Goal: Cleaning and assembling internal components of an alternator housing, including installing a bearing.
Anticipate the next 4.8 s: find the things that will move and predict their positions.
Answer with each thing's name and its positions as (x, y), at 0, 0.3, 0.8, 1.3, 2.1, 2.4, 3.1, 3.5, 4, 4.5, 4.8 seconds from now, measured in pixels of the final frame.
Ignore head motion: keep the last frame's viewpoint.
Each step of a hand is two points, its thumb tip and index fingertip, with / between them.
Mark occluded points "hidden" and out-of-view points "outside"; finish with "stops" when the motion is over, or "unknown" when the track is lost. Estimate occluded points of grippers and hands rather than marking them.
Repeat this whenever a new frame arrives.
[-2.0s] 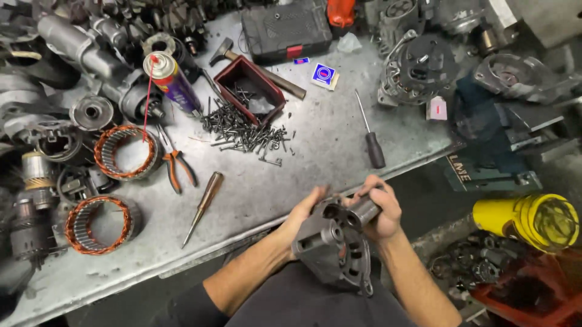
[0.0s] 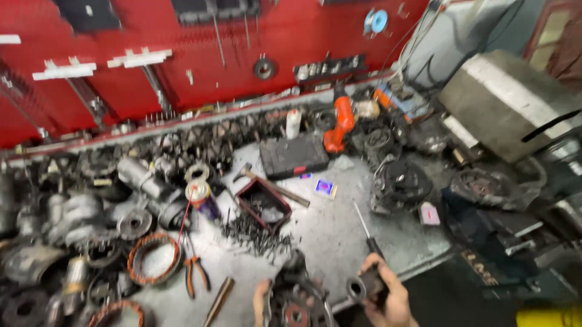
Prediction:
gray alternator housing with red bearing: (296, 302) (295, 320) outside outside outside outside outside outside (307, 319) (303, 320) outside
steel cylindrical driver tube: (366, 286) (364, 296) (327, 319) outside outside outside outside outside (397, 319) (395, 311) (392, 314)
left hand: (264, 283)/(301, 271) (268, 275)/(319, 279) (281, 290)/(329, 287) (300, 296)/(346, 303) (303, 299)/(349, 310) (299, 293)/(347, 304) (310, 295)/(349, 298) (308, 292)/(348, 303) (301, 278)/(336, 280) (276, 278)/(318, 286) (301, 273)/(322, 268)
right hand: (384, 267)/(370, 270) (373, 289)/(368, 278) (320, 318)/(326, 305) outside/(337, 320) outside/(341, 324) outside outside outside/(341, 324) (404, 313)/(395, 304) (418, 313)/(403, 297) (407, 310)/(392, 298)

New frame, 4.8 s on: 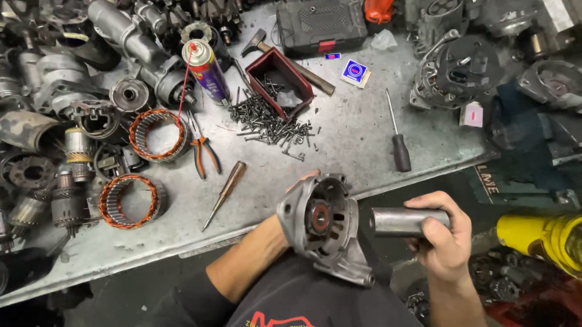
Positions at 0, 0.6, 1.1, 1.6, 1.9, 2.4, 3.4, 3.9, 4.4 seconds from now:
gray alternator housing with red bearing: (322, 223) (313, 227) (321, 224) (322, 234) (327, 234) (326, 240) (332, 244) stops
steel cylindrical driver tube: (409, 222) (424, 224) (395, 200) (346, 222) (379, 231) (354, 221) (378, 236) (400, 244) (360, 228)
left hand: (314, 169)/(337, 167) (295, 157)/(348, 179) (303, 176)/(353, 186) (311, 187)/(349, 195) (315, 184)/(357, 189) (322, 188)/(362, 194) (323, 190)/(367, 198) (322, 195)/(364, 203) (323, 194)/(361, 203)
right hand: (430, 220)/(414, 206) (450, 204)/(426, 204) (424, 204)/(409, 186) (339, 223)/(350, 214) (368, 221)/(373, 212) (355, 219)/(367, 212) (365, 233)/(378, 224) (379, 231)/(390, 221) (363, 230)/(374, 223)

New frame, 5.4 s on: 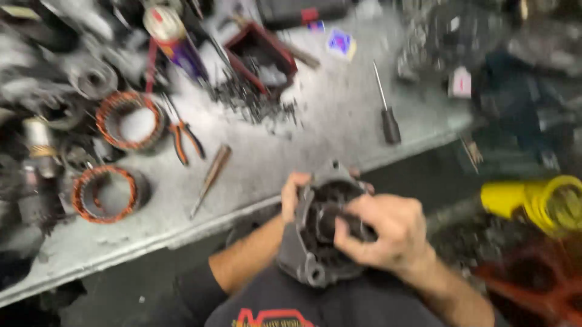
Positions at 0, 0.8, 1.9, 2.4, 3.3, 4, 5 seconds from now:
gray alternator housing with red bearing: (323, 227) (316, 230) (318, 226) (318, 213) (325, 233) (327, 226) (312, 203)
steel cylindrical driver tube: (347, 224) (340, 220) (347, 222) (341, 211) (345, 233) (376, 227) (391, 159)
left hand: (306, 179)/(354, 182) (299, 176)/(343, 180) (304, 171)/(351, 176) (305, 172)/(351, 176) (313, 176)/(364, 181) (307, 175)/(358, 180) (281, 166)/(318, 163)
right hand: (344, 229)/(353, 219) (334, 213)/(345, 204) (340, 217)/(351, 211) (334, 213)/(342, 202) (331, 234)/(335, 219) (355, 220)/(364, 208) (380, 157)/(387, 147)

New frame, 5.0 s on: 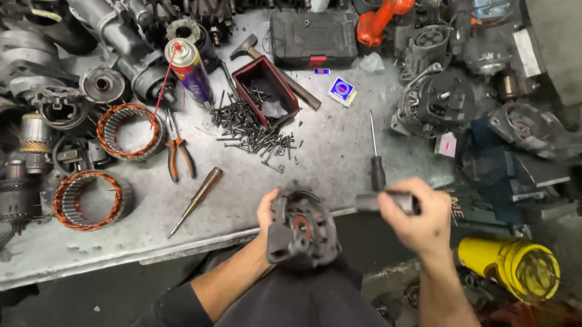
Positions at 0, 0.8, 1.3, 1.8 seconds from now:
gray alternator housing with red bearing: (303, 231) (311, 214) (309, 213) (332, 205)
steel cylindrical driver tube: (387, 203) (356, 126) stops
left hand: (278, 189)/(314, 192) (267, 187)/(317, 173) (268, 185)/(308, 171) (308, 173)/(311, 166)
right hand: (377, 201)/(385, 193) (345, 131)/(357, 119) (349, 138)/(364, 119) (350, 198)/(340, 196)

